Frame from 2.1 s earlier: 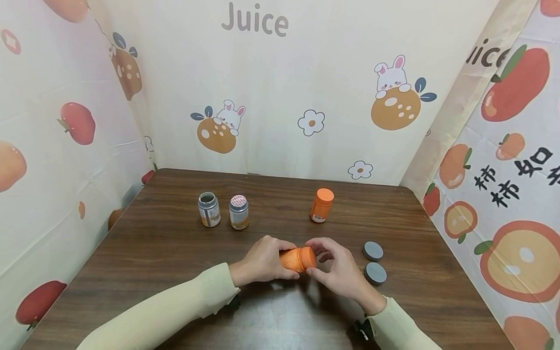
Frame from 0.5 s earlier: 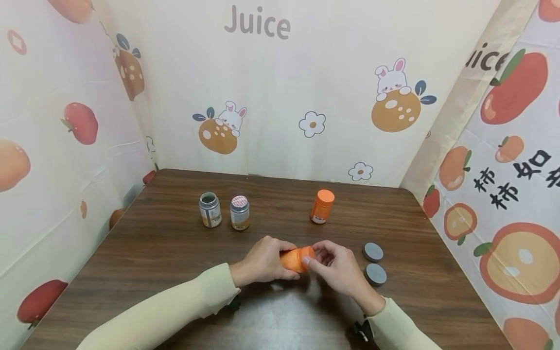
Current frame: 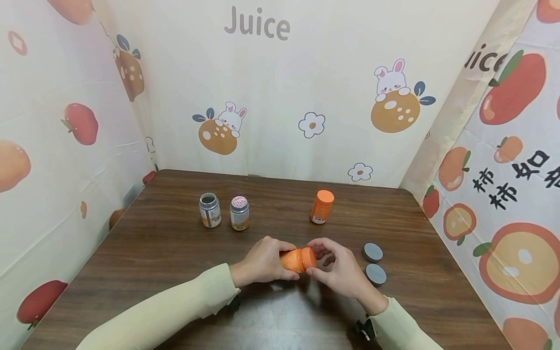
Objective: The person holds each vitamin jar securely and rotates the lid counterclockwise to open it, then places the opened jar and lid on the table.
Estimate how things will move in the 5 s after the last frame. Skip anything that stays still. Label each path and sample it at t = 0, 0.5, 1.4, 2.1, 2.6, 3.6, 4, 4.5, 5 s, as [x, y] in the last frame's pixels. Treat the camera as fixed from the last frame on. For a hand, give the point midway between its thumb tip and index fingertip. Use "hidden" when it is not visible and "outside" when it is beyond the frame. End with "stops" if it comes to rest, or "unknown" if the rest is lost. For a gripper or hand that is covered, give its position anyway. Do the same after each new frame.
orange vitamin jar: [291, 261] [291, 260] [292, 261] [291, 261] [292, 260] [292, 255] [291, 251] [286, 247] [281, 244]
orange screw lid: [309, 259] [310, 259] [309, 258] [310, 257] [312, 256] [323, 246] [326, 244] [330, 242] [334, 241]
left hand: [300, 268] [300, 268] [300, 268] [300, 268] [300, 268] [299, 262] [297, 257] [292, 253] [288, 249]
right hand: [308, 260] [308, 262] [308, 258] [308, 260] [311, 260] [322, 249] [325, 247] [330, 244] [333, 243]

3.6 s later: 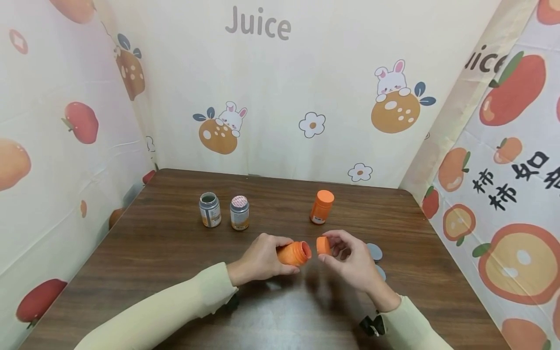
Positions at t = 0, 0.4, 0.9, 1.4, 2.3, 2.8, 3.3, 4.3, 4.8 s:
orange vitamin jar: [292, 255] [291, 251] [286, 247] [281, 244] [271, 239] [267, 238] [264, 238] [253, 234] [246, 230]
orange screw lid: [323, 246] [326, 244] [330, 242] [334, 241] [341, 238] [343, 238] [347, 239] [349, 243] [350, 244]
left hand: [298, 262] [297, 257] [292, 253] [288, 249] [277, 245] [272, 243] [269, 242] [258, 237] [252, 233]
right hand: [322, 249] [325, 247] [330, 244] [333, 243] [341, 239] [344, 238] [348, 241] [349, 246] [349, 240]

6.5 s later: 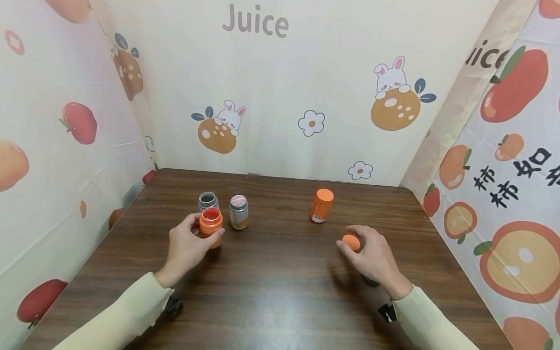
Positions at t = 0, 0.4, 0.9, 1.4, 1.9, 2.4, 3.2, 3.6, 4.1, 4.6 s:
orange vitamin jar: [211, 226] [204, 229] [203, 230] [202, 231] stops
left hand: [213, 225] [205, 227] [203, 227] [201, 228] [202, 229] [200, 226] [220, 213] [240, 217] [268, 222] [285, 225]
right hand: [342, 237] [337, 243] [329, 255] [326, 262] [327, 263] stops

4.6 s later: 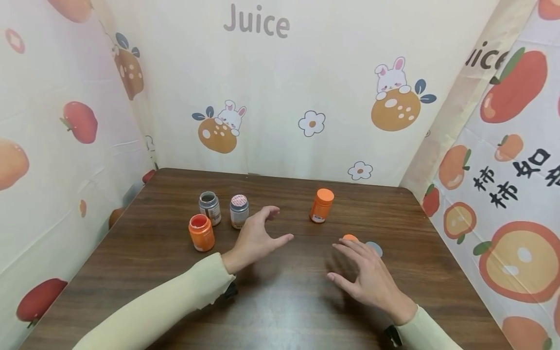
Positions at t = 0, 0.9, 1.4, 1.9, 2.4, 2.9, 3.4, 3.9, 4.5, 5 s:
left hand: [286, 225] [304, 216] [312, 212] [315, 210] [318, 206] [319, 204] [321, 203] [322, 203] [324, 206] [322, 208]

